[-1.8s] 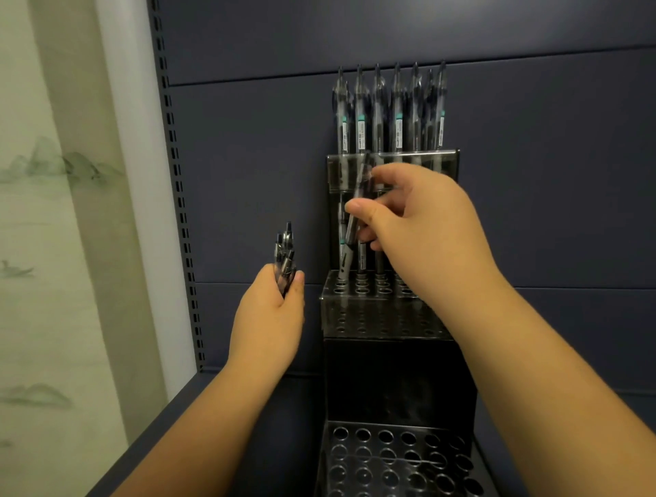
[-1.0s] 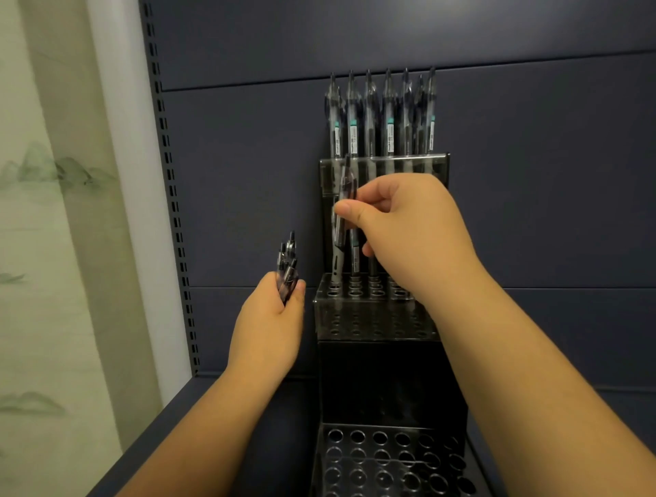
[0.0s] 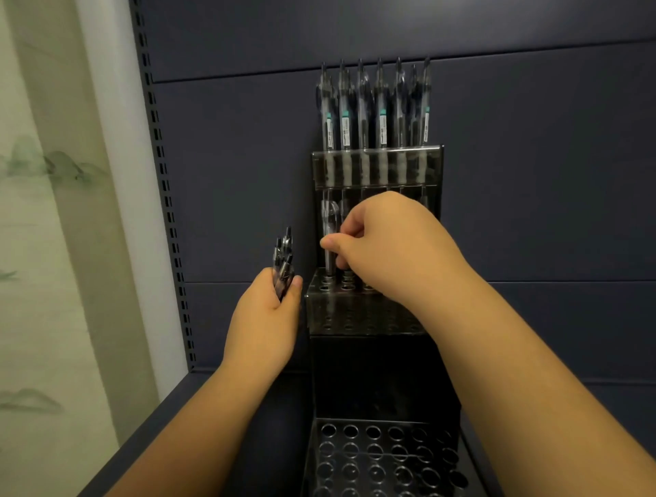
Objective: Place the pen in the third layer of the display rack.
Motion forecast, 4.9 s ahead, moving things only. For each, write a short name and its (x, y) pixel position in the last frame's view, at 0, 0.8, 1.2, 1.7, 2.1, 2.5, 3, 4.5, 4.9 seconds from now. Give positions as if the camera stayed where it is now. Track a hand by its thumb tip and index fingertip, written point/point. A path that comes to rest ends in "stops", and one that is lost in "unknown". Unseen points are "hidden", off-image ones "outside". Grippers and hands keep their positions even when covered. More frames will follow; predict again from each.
black gel pen: hidden (278, 219) (355, 162) (367, 207) (363, 215) (356, 216) (352, 218) hidden (349, 245)
black gel pen: hidden hidden hidden hidden hidden hidden hidden (286, 238) (425, 150)
small bunch of pens: (283, 264) (261, 248) (247, 245) (261, 261) (275, 263) (278, 265) (280, 267) (278, 240) hidden
left hand: (302, 276)/(295, 289) (290, 241)/(300, 251) (275, 243)/(291, 245) (277, 276)/(270, 287) (285, 272)/(292, 284) (289, 277)/(287, 293) (299, 283)/(294, 295) (287, 256)/(289, 259) (276, 266)/(281, 283)
right hand: (318, 231)/(340, 257) (275, 226)/(271, 195) (382, 127)/(363, 126) (372, 163)/(365, 168) (367, 174)/(362, 186) (356, 173)/(355, 184) (351, 179)/(353, 187) (271, 224)/(305, 261) (446, 110)/(432, 149)

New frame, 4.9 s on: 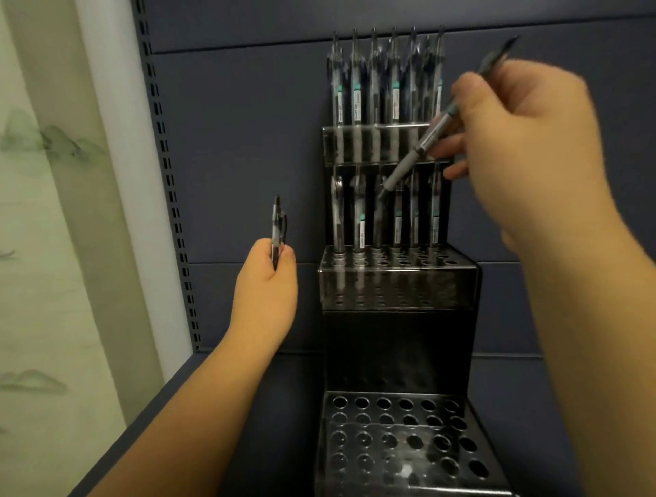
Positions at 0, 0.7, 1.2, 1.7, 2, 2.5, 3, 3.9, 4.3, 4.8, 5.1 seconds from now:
black gel pen: (444, 121) (377, 206) (380, 219) stops
black gel pen: (278, 234) (284, 242) (283, 239) (291, 220) (311, 201) (459, 147) (428, 177) (402, 203) (397, 216) (392, 229) hidden
left hand: (284, 244)/(289, 261) (292, 255)/(293, 270) (292, 252)/(293, 269) (301, 231)/(312, 244) (305, 235)/(315, 245) (306, 283)/(311, 283) (307, 306)/(308, 306) (311, 315)/(312, 315) (306, 314)/(309, 316) (251, 203)/(254, 180) (580, 259)/(559, 212)
right hand: (468, 79)/(450, 121) (366, 177)/(375, 186) (372, 200)/(397, 214) (300, 206)/(299, 206) (321, 160)/(320, 185) (472, 94)/(469, 114) (435, 133)/(439, 159) (393, 165)/(411, 179) (394, 195)/(413, 208) (598, 263)/(602, 246) outside

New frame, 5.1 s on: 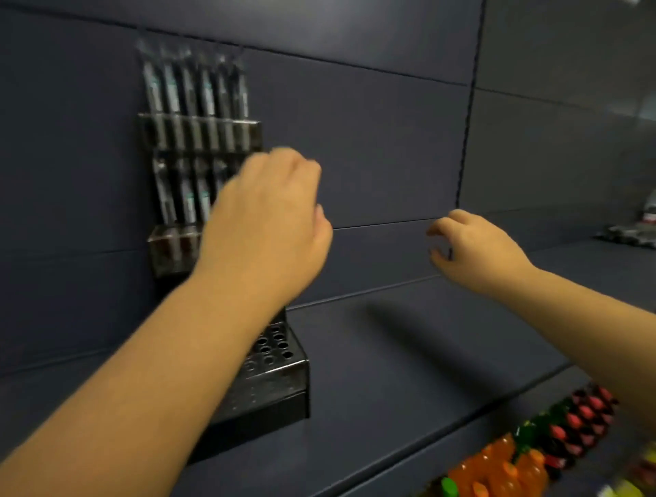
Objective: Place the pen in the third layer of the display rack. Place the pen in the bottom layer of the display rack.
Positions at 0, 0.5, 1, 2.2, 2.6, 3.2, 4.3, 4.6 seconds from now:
left hand: (314, 207)/(306, 182) (562, 288)/(546, 271) (622, 277)/(597, 262) outside outside/(652, 239) (655, 248)/(633, 233) (653, 240)/(652, 236) outside
right hand: (432, 248)/(431, 232) outside outside outside outside outside stops

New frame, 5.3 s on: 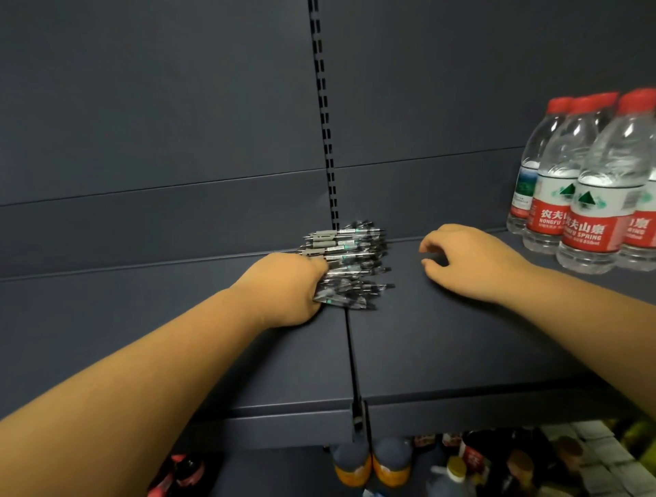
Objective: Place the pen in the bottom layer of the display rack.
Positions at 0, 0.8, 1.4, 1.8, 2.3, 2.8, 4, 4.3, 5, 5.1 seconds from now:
large bunch of pens: (346, 285) (359, 281) (246, 222) outside outside outside outside outside outside outside
left hand: (327, 289)/(316, 281) (334, 281)/(336, 275) (244, 245)/(237, 242) outside outside outside outside outside outside outside
right hand: (424, 260)/(420, 250) (432, 249)/(428, 239) (359, 240)/(355, 237) (122, 265)/(124, 260) outside outside outside outside outside outside

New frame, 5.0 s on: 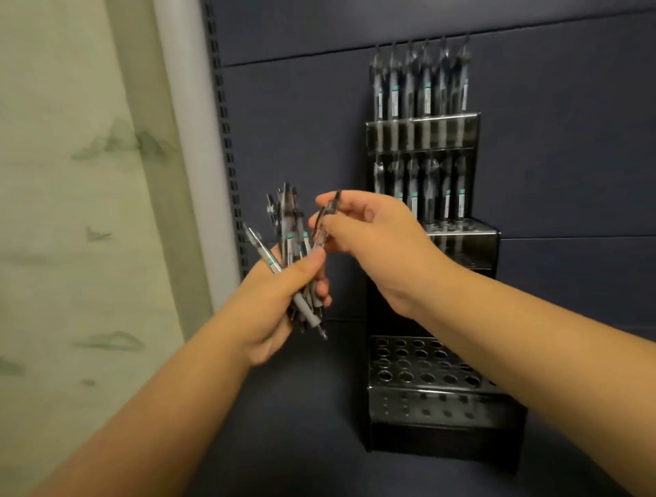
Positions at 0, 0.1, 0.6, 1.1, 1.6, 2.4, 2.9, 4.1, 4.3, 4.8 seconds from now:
large bunch of pens: (292, 251) (286, 246) (300, 232) (330, 269) (326, 272) (326, 268) (329, 243) (317, 231) (308, 230) (298, 252)
black gel pen: (322, 234) (324, 234) (521, 88) (458, 159) (465, 169) (450, 195) stops
black gel pen: hidden hidden hidden hidden hidden hidden hidden (351, 227) (349, 233) (509, 113)
left hand: (326, 254)/(329, 256) (313, 233)/(325, 238) (324, 223)/(326, 233) (344, 273)/(343, 271) (343, 276)/(340, 274) (343, 277)/(337, 280) (344, 261)/(338, 269) (367, 239)/(345, 232) (339, 225)/(337, 242) (321, 246)/(319, 262)
right hand: (328, 224)/(315, 205) (333, 218)/(322, 198) (551, 39)/(551, 16) (465, 125)/(473, 104) (473, 136)/(476, 123) (440, 175)/(454, 185) (328, 247)/(347, 248) (349, 208)/(359, 227) (349, 208)/(359, 229) (548, 52)/(534, 71)

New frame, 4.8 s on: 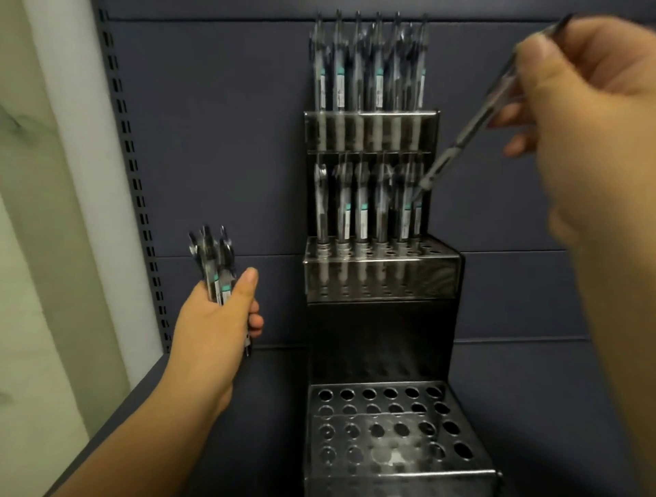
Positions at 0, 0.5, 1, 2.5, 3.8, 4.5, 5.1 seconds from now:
large bunch of pens: (218, 277) (253, 290) (257, 292) (258, 263) (261, 285) stops
black gel pen: (490, 109) (455, 172) (422, 200) hidden (416, 218) hidden hidden
black gel pen: hidden hidden hidden (295, 212) (320, 182) (320, 211) (320, 211)
left hand: (249, 268)/(248, 288) (276, 291)/(269, 310) (279, 293)/(270, 312) (278, 269)/(270, 289) (280, 291)/(273, 309) stops
right hand: (535, 31)/(518, 55) (456, 117)/(453, 131) (404, 162)/(415, 179) (296, 171)/(323, 215) (302, 148)/(333, 180) (305, 191)/(331, 206) (302, 205)/(333, 218)

